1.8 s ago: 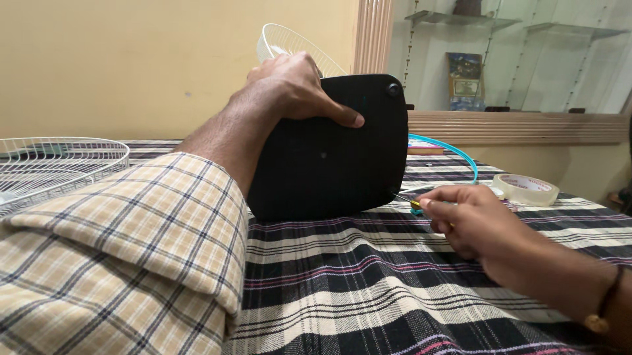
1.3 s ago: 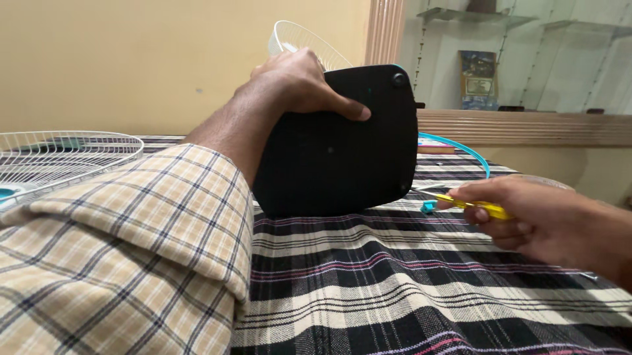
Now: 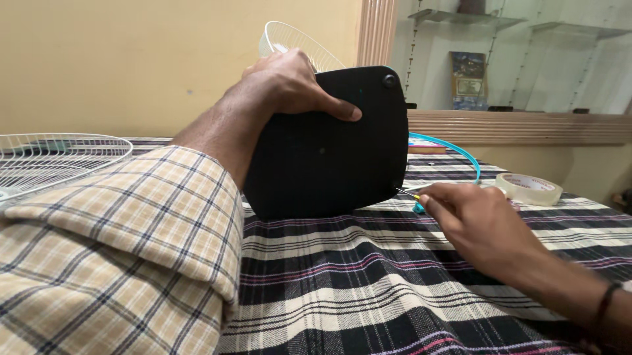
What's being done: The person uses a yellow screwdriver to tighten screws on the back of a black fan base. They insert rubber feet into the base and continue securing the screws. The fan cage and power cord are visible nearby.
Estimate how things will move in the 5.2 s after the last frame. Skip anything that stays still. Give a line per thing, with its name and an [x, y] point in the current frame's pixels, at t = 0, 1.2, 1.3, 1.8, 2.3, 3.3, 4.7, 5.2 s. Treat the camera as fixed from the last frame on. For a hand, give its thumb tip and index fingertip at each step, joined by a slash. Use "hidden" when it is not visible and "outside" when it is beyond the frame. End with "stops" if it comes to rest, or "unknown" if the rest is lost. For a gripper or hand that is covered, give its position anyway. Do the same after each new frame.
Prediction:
yellow screwdriver: [418, 197] [457, 204] [432, 194] [442, 200] [446, 203] [413, 203] [426, 188] [424, 192]
left hand: [353, 121]/[308, 99] [355, 120]/[308, 97] [354, 120]/[308, 96] [354, 119]/[308, 98] [356, 118]/[310, 98] [355, 124]/[308, 101] [339, 114]/[302, 97] [342, 114]/[303, 97]
right hand: [420, 199]/[421, 197] [443, 191]/[451, 209] [436, 193]/[446, 204] [426, 204]/[434, 204] [426, 204]/[431, 204] [413, 205]/[419, 215] [427, 194]/[426, 186] [426, 199]/[422, 193]

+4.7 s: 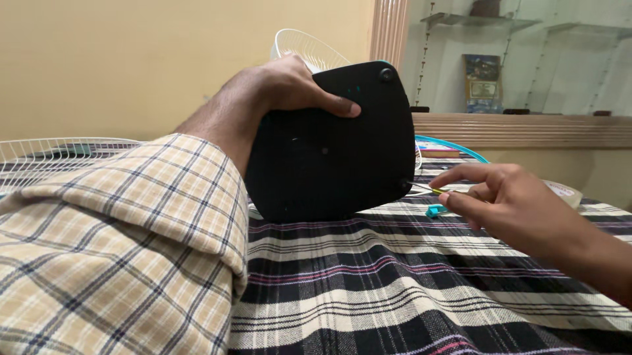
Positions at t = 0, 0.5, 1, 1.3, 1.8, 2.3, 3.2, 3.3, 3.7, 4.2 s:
yellow screwdriver: [437, 192] [435, 197] [436, 208] [418, 205] [429, 215] [454, 218] [432, 203] [431, 203] [446, 208] hidden
small silver screw: [407, 183] [405, 186] [404, 194] [402, 196] [401, 197] [404, 196] stops
right hand: [438, 198]/[438, 191] [438, 204]/[433, 198] [427, 213]/[422, 200] [431, 219]/[424, 203] [435, 202]/[427, 214] [448, 201]/[435, 220] [434, 206]/[442, 212] [433, 206]/[441, 212] [431, 209]/[434, 205] [428, 213]/[421, 199]

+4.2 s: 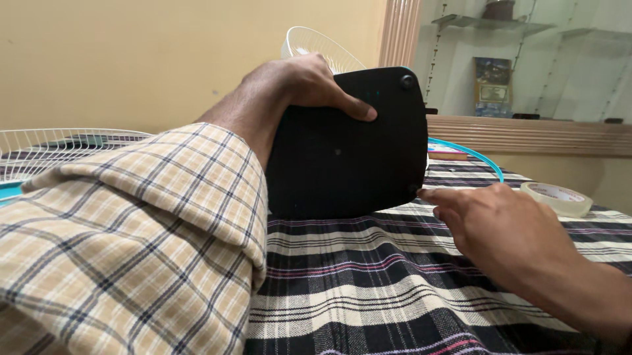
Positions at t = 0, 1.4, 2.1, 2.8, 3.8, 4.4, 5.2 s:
yellow screwdriver: hidden [442, 213] [445, 206] [459, 208] [429, 207] [438, 213] [449, 210]
right hand: [440, 212]/[432, 198] [449, 199]/[438, 211] [448, 209]/[442, 204] [441, 215]/[434, 198] [426, 211]/[423, 201] [452, 203]/[440, 209] [443, 221]/[435, 202]

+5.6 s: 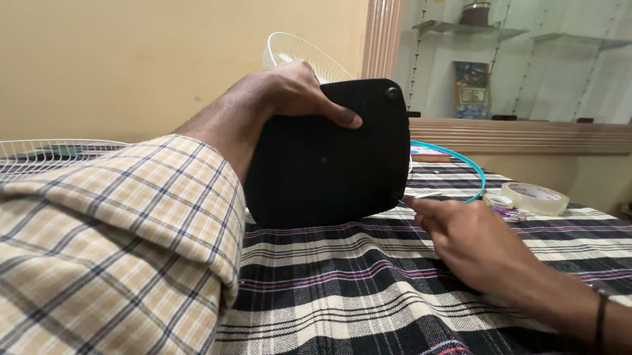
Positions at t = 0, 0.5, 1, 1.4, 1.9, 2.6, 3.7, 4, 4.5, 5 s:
yellow screwdriver: [408, 206] [413, 212] [427, 219] [427, 206] [419, 212] [416, 216] [437, 211] [433, 211] [439, 217] [436, 216]
right hand: [424, 222]/[413, 201] [419, 208]/[411, 220] [443, 210]/[430, 214] [434, 205]/[431, 216] [423, 220]/[418, 206] [413, 203]/[411, 207] [433, 215]/[422, 200] [432, 216]/[422, 204] [428, 224]/[419, 207] [423, 219]/[415, 203]

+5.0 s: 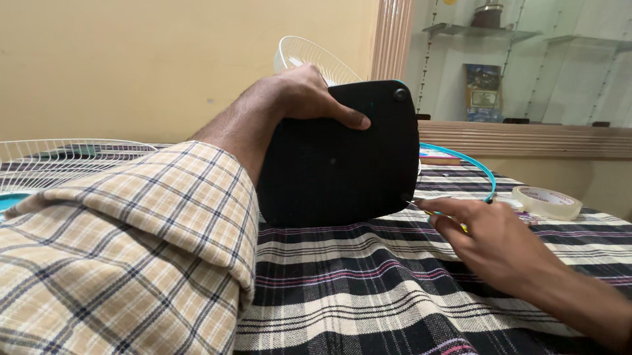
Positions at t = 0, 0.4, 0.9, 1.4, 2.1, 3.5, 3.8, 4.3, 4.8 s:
yellow screwdriver: [444, 219] [421, 213] [427, 218] [462, 221] [525, 209] [557, 226] [551, 227] [556, 230] [529, 235]
left hand: [361, 129]/[323, 110] [359, 132]/[323, 114] [361, 134]/[321, 111] [362, 135]/[320, 110] [369, 131]/[332, 86] [500, 235]/[508, 224] [500, 231]/[498, 227] [493, 198]/[493, 193] [497, 176]/[490, 151]
right hand: [431, 222]/[423, 205] [424, 212]/[414, 209] [438, 214]/[434, 211] [455, 203]/[445, 222] [501, 196]/[494, 205] [534, 213]/[533, 212] [531, 215]/[529, 216] [526, 220]/[528, 217] [551, 192]/[547, 187]

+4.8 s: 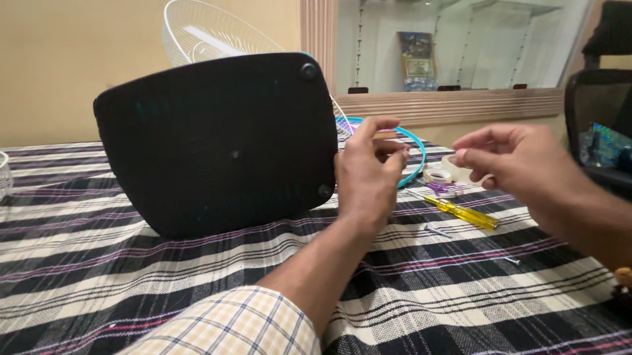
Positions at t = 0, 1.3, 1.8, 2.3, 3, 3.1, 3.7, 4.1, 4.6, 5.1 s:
table fan with black base: [233, 153] [233, 153] [233, 153] [233, 150] [269, 146] [269, 148] stops
small silver screw: [407, 153] [413, 170] [360, 164] [252, 128] [185, 105] [188, 103] [172, 105] [168, 104] hidden hidden
left hand: [404, 152]/[396, 125] [404, 167]/[409, 128] [193, 111]/[169, 100] [147, 110]/[89, 74] [196, 115]/[162, 89] [193, 114]/[162, 88] [176, 117]/[156, 73] [174, 118]/[156, 75] [178, 118]/[159, 78] [177, 122]/[154, 82]
right hand: [456, 162]/[453, 157] [429, 170]/[423, 176] [374, 165]/[373, 172] [267, 123]/[264, 129] [191, 105]/[196, 106] [192, 101]/[199, 102] [175, 107]/[178, 104] [172, 107]/[172, 102] [168, 104]/[178, 103] [172, 117]/[182, 116]

